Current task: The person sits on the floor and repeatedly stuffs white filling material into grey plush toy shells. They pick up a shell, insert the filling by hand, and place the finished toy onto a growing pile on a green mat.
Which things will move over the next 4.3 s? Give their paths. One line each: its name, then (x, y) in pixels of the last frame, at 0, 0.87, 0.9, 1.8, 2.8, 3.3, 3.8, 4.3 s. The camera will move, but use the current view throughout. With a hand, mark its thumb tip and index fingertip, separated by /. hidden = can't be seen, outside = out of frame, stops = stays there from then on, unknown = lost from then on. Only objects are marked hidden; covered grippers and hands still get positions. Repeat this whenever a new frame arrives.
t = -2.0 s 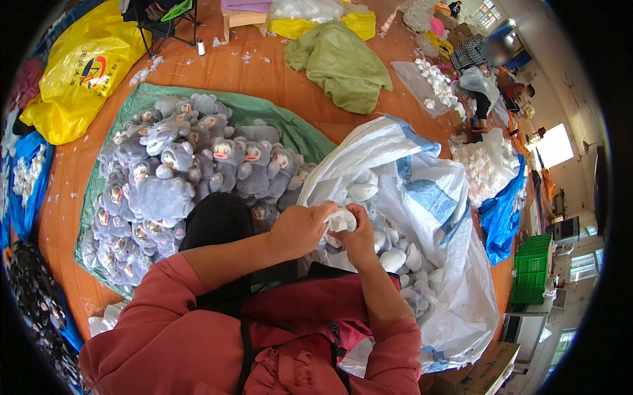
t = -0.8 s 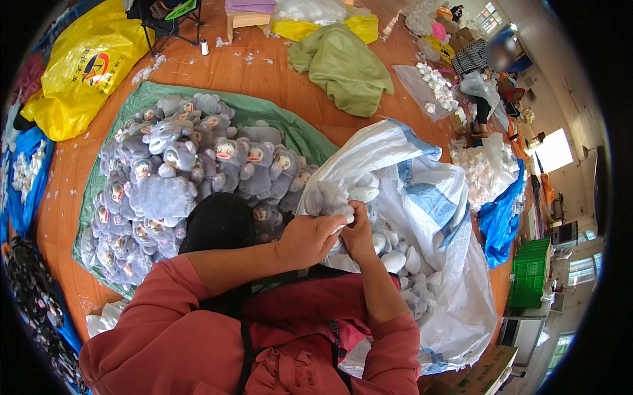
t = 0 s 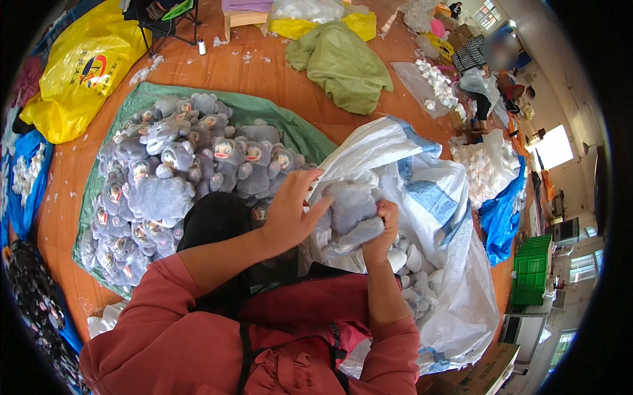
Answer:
grey plush toy shell: (351, 215) (349, 239) (349, 242) (350, 236) (345, 240) (333, 257) stops
left hand: (326, 196)/(323, 176) (331, 233)/(340, 224) (332, 237)/(341, 228) (333, 224)/(332, 214) (328, 207)/(319, 220) (330, 224)/(325, 224) (321, 232)/(322, 227) (326, 234)/(326, 231)
right hand: (370, 214)/(376, 217) (370, 215)/(362, 220) (370, 216)/(362, 221) (367, 216)/(367, 219) (364, 226)/(367, 222) (346, 242)/(347, 234) (346, 245)/(344, 236) (346, 242)/(342, 236)

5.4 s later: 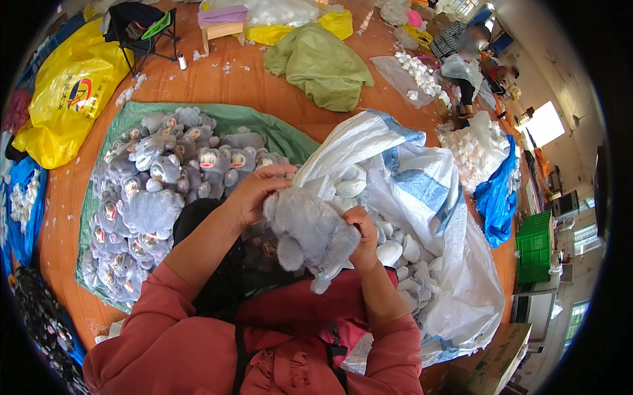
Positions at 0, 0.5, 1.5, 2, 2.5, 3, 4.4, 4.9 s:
grey plush toy shell: (309, 233) (319, 233) (302, 247) (305, 247) (306, 245) (302, 237) (309, 198) (306, 190)
left hand: (288, 182)/(293, 168) (310, 201)/(303, 201) (304, 222)/(298, 200) (309, 223)/(305, 198) (306, 218)/(301, 195) (301, 210)/(294, 190) (302, 202)/(285, 173) (284, 176)/(268, 161)
right hand: (333, 230)/(345, 223) (331, 228)/(337, 215) (314, 241)/(315, 236) (315, 232)/(317, 240) (316, 225)/(312, 226) (311, 238)/(306, 233) (316, 227)/(313, 227) (332, 219)/(334, 222)

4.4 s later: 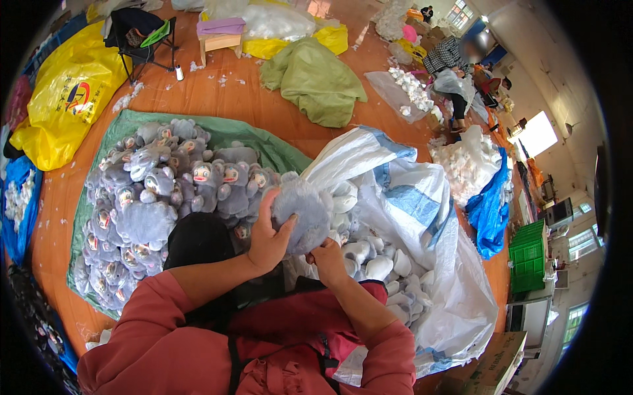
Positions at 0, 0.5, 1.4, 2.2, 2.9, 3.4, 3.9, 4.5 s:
grey plush toy shell: (301, 214) (298, 207) (298, 208) (299, 210) (295, 221) (319, 231) (311, 247) (308, 236)
left hand: (294, 218)/(277, 190) (276, 192)/(262, 177) (283, 205)/(271, 176) (280, 203)/(265, 175) (273, 199)/(264, 186) (288, 214)/(285, 190) (310, 254)/(302, 202) (310, 240)/(307, 216)
right hand: (307, 242)/(304, 243) (323, 235)/(325, 238) (317, 237)/(312, 236) (324, 237)/(324, 235) (324, 236)/(331, 223) (335, 229)/(335, 220) (336, 227)/(329, 222) (320, 243)/(325, 218)

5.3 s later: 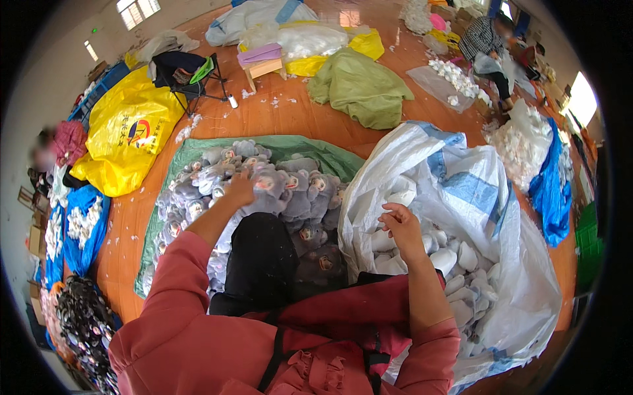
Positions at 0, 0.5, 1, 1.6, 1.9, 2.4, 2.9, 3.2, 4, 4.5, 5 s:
grey plush toy shell: hidden hidden (418, 311) (418, 316) (447, 293) (349, 209) (348, 222) (356, 229) (356, 232) (347, 237) (357, 230)
left hand: (256, 196)/(255, 176) (249, 203)/(242, 191) (305, 191)/(312, 178) (348, 229)/(357, 218) (353, 226)/(359, 215) (337, 189)/(358, 189) (359, 223)/(373, 214) (357, 215)/(367, 215) (356, 227)/(365, 198) (352, 232)/(362, 211) (361, 217)/(365, 203)
right hand: (384, 217)/(383, 208) (439, 225)/(441, 220) (419, 304)/(441, 305) (408, 312)/(425, 314) (449, 289)/(466, 287) (367, 206)/(371, 196) (362, 225)/(375, 200) (362, 227)/(370, 214) (363, 226)/(361, 215) (364, 229)/(360, 217) (359, 224)/(365, 216)

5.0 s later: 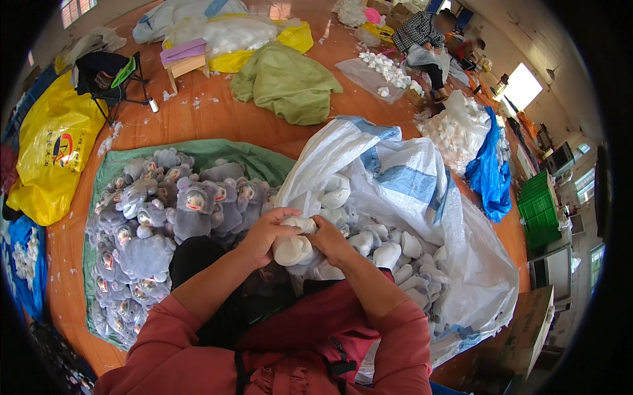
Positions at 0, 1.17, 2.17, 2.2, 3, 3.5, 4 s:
grey plush toy shell: (295, 243) (312, 230) (304, 228) (303, 228) (297, 243) (302, 247) (292, 224)
left hand: (298, 231)/(300, 213) (305, 249)/(309, 213) (298, 237)/(297, 211) (295, 235)/(296, 209) (292, 232)/(297, 212) (296, 247)/(307, 214) (278, 211)/(283, 186)
right hand: (296, 235)/(300, 225) (321, 228)/(326, 213) (315, 231)/(322, 220) (313, 231)/(320, 220) (310, 224)/(313, 230) (312, 221)/(315, 232) (302, 226)/(299, 246)

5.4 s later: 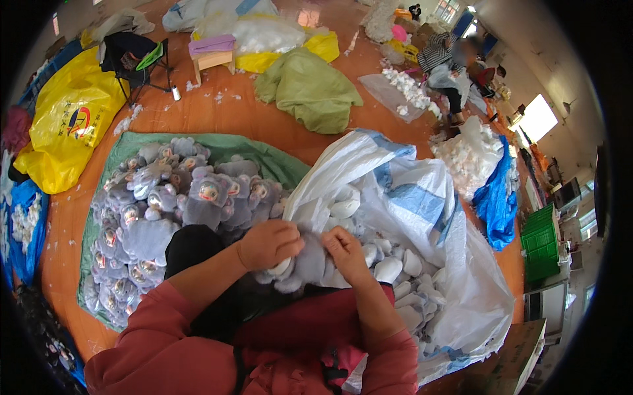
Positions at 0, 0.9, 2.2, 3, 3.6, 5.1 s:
grey plush toy shell: (300, 262) (324, 263) (305, 218) (304, 228) (300, 239) (306, 248)
left hand: (293, 248)/(300, 242) (302, 260)/(312, 253) (275, 211)/(275, 198) (289, 233)/(301, 219) (287, 233)/(294, 215) (303, 245)/(305, 232)
right hand: (322, 236)/(326, 247) (343, 224)/(337, 230) (354, 219)/(346, 226) (321, 234)/(321, 228) (317, 239)/(316, 234) (324, 244)/(327, 239)

